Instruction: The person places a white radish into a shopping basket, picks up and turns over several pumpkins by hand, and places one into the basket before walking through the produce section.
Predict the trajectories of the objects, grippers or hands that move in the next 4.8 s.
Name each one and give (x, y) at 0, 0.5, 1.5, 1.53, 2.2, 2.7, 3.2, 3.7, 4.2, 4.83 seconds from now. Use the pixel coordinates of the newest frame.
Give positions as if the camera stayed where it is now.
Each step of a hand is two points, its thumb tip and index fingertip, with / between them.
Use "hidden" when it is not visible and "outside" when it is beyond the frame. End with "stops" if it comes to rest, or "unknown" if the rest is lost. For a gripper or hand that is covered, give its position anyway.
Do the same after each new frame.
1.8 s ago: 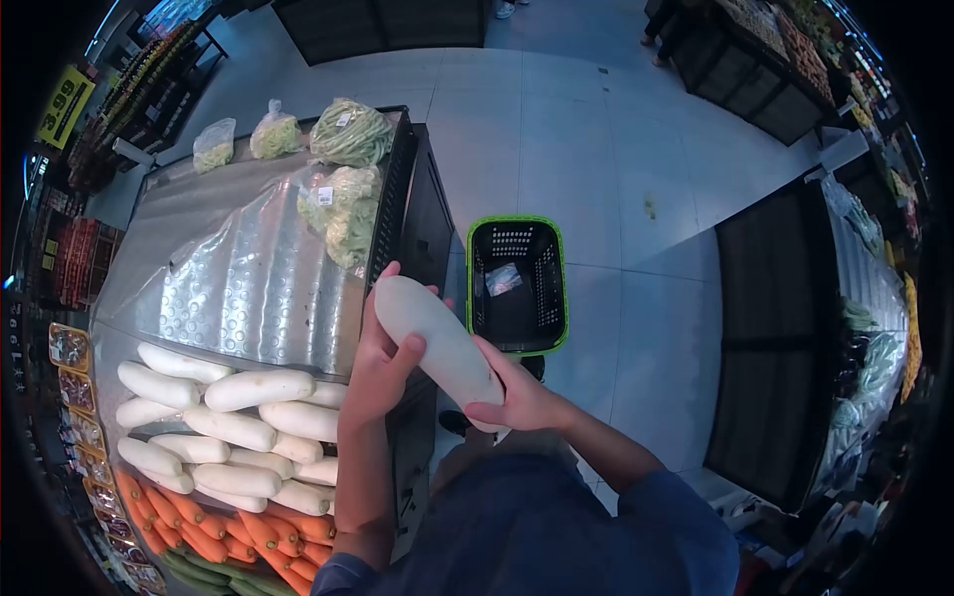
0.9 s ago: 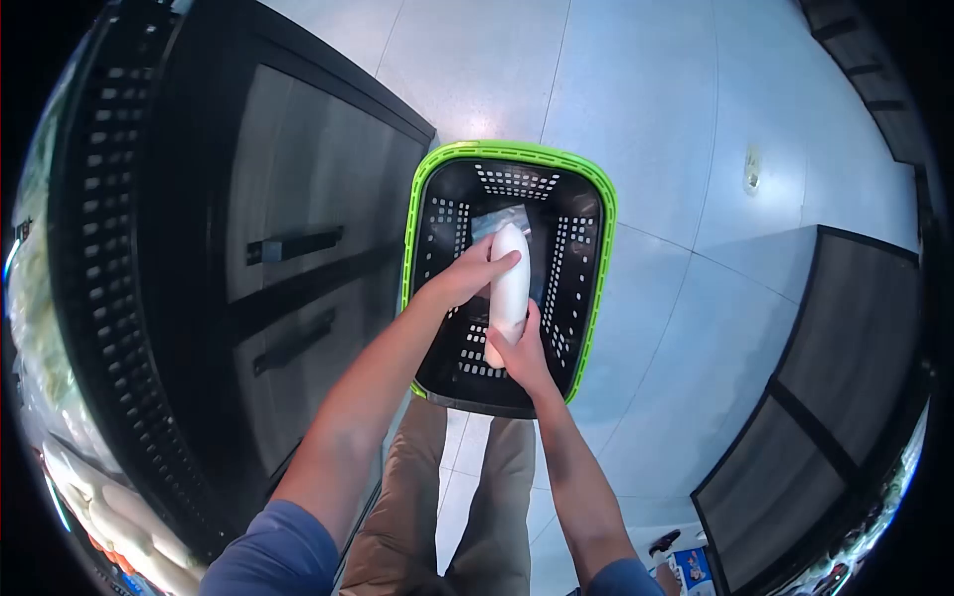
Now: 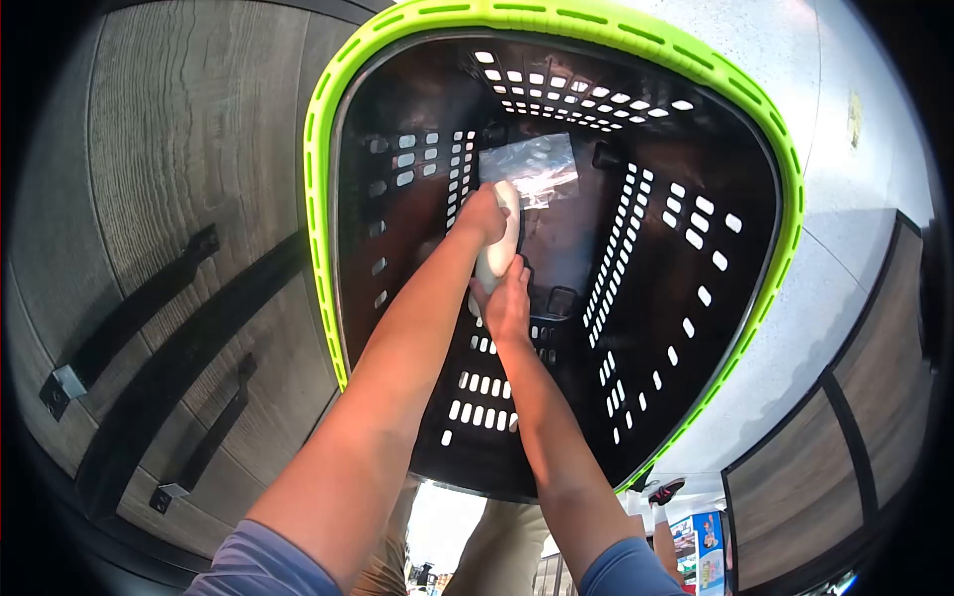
white radish: (504, 235) (429, 545) stops
black shopping basket with green rim: (549, 256) (549, 256) hidden hidden hidden outside outside outside (429, 574) (435, 555)
left hand: (505, 213)/(489, 188) (530, 258)/(528, 240) unknown
right hand: (477, 284)/(513, 259) (485, 300)/(496, 288) unknown

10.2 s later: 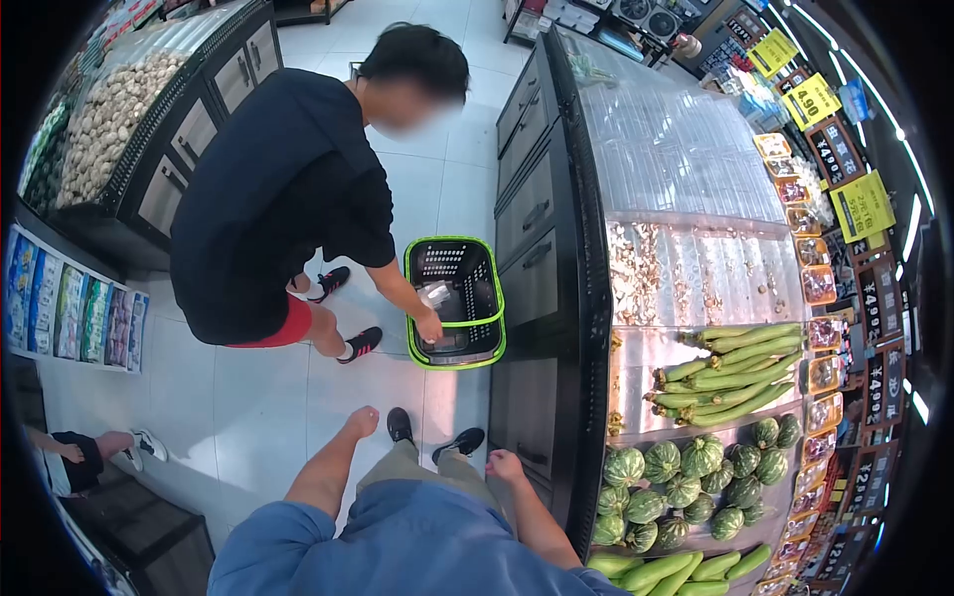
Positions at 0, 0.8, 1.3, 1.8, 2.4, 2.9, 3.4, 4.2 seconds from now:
black shopping basket with green rim: (453, 301) (453, 301) (454, 291) (504, 245) (476, 297) (490, 342) (483, 385) (402, 510)
left hand: (377, 415)/(377, 416) (353, 433)/(352, 432) (462, 374)/(466, 364) (506, 354)/(501, 346) (452, 425)/(461, 415) (326, 353)/(326, 353) (382, 408)/(383, 403) (271, 284)/(268, 286)
right hand: (493, 456)/(490, 453) (477, 393)/(473, 395) (475, 347)/(480, 353) (543, 343)/(522, 334) (524, 394)/(527, 392) (521, 455)/(517, 456) (499, 492)/(495, 492) outside

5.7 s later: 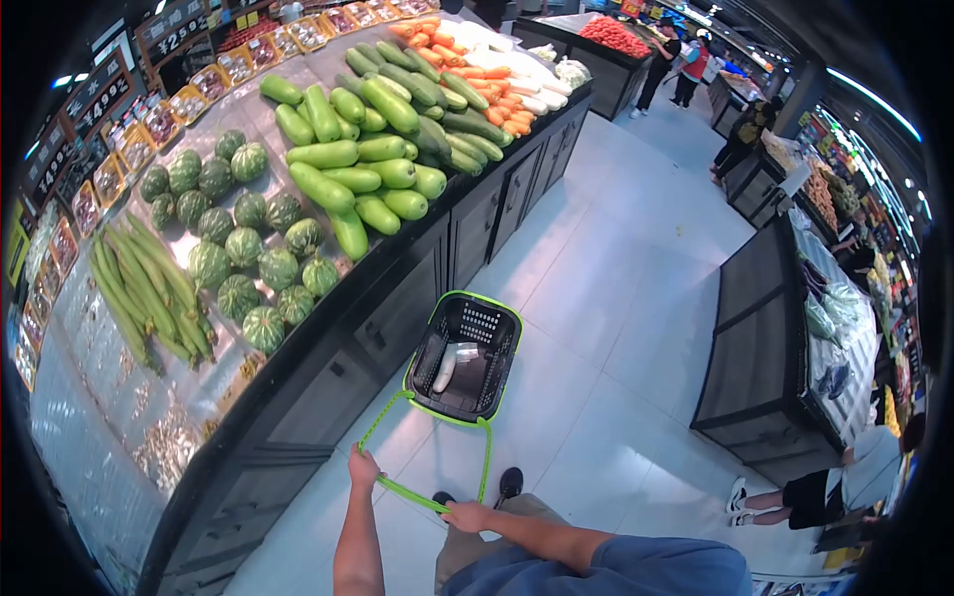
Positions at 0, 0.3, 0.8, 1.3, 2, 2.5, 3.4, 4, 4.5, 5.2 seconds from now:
white radish: (446, 368) (446, 368) (446, 368) (446, 368) (446, 368) (446, 368) (446, 368) (446, 368) (446, 368) (574, 210)
black shopping basket with green rim: (464, 358) (479, 309) (540, 225) (579, 176) (586, 188) (581, 197) (599, 122) (591, 165) (584, 178) (584, 178)
left hand: (366, 451)/(359, 443) (369, 369)/(364, 363) (446, 264)/(440, 263) (511, 225)/(506, 225) (534, 234)/(525, 235) (547, 235)/(544, 251) (585, 151)/(585, 158) (547, 268)/(544, 272) (599, 203)/(596, 207) (596, 222)/(592, 228)
right hand: (441, 517)/(450, 511) (428, 445)/(438, 444) (498, 323)/(504, 330) (566, 258)/(571, 264) (574, 271)/(572, 273) (552, 252)/(549, 255) (604, 156)/(603, 151) (609, 164)/(606, 162) (581, 198)/(580, 195) (580, 203)/(572, 211)

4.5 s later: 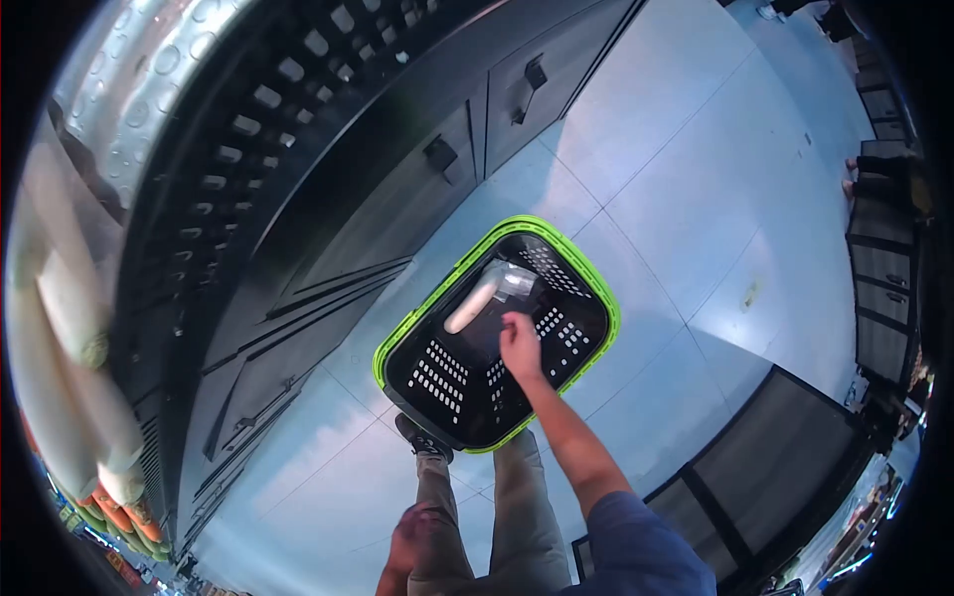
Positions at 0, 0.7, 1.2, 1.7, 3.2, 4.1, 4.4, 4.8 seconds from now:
white radish: (474, 301) (491, 334) (290, 502) hidden hidden hidden hidden hidden
left hand: (425, 521)/(426, 508) (402, 539)/(403, 528) (379, 574)/(382, 544) unknown
right hand: (503, 331)/(509, 314) (497, 340)/(476, 343) unknown

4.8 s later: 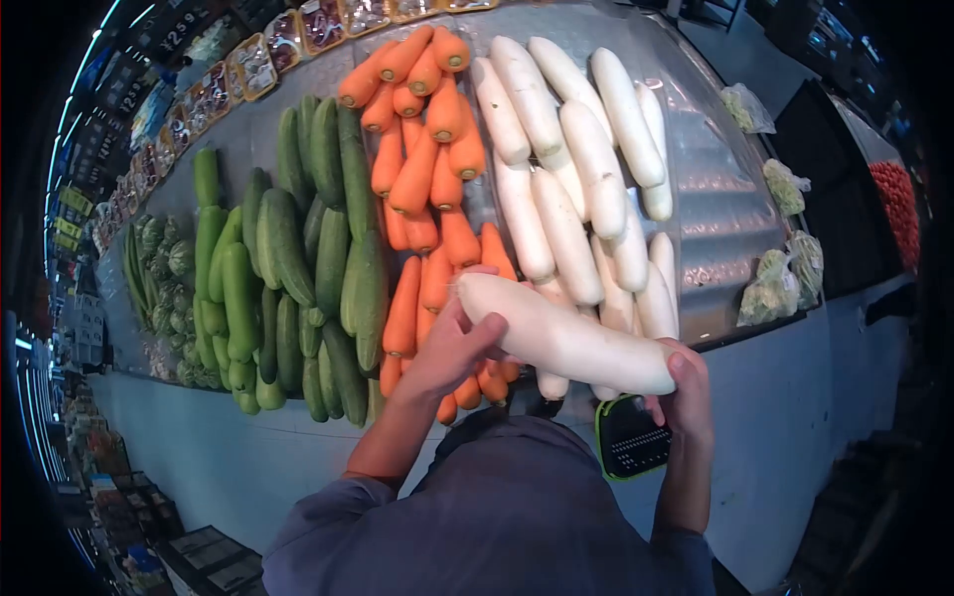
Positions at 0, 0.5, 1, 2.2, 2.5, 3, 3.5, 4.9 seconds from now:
white radish: (566, 338) (546, 357) (544, 350) (675, 255) (675, 264) (657, 255) stops
left hand: (503, 314)/(495, 273) (457, 352)/(485, 285) (480, 319)/(478, 279) (626, 365)/(614, 408) (565, 322)/(554, 357) (494, 313)/(506, 314) (491, 306)/(504, 303) (498, 330)/(516, 324)
right hand: (673, 349)/(640, 352) (664, 382)/(649, 348) (608, 421)/(640, 372) (682, 283)/(693, 261) (681, 276)/(689, 252) (679, 228)/(686, 207) (604, 193)/(629, 152) (619, 191)/(621, 185)

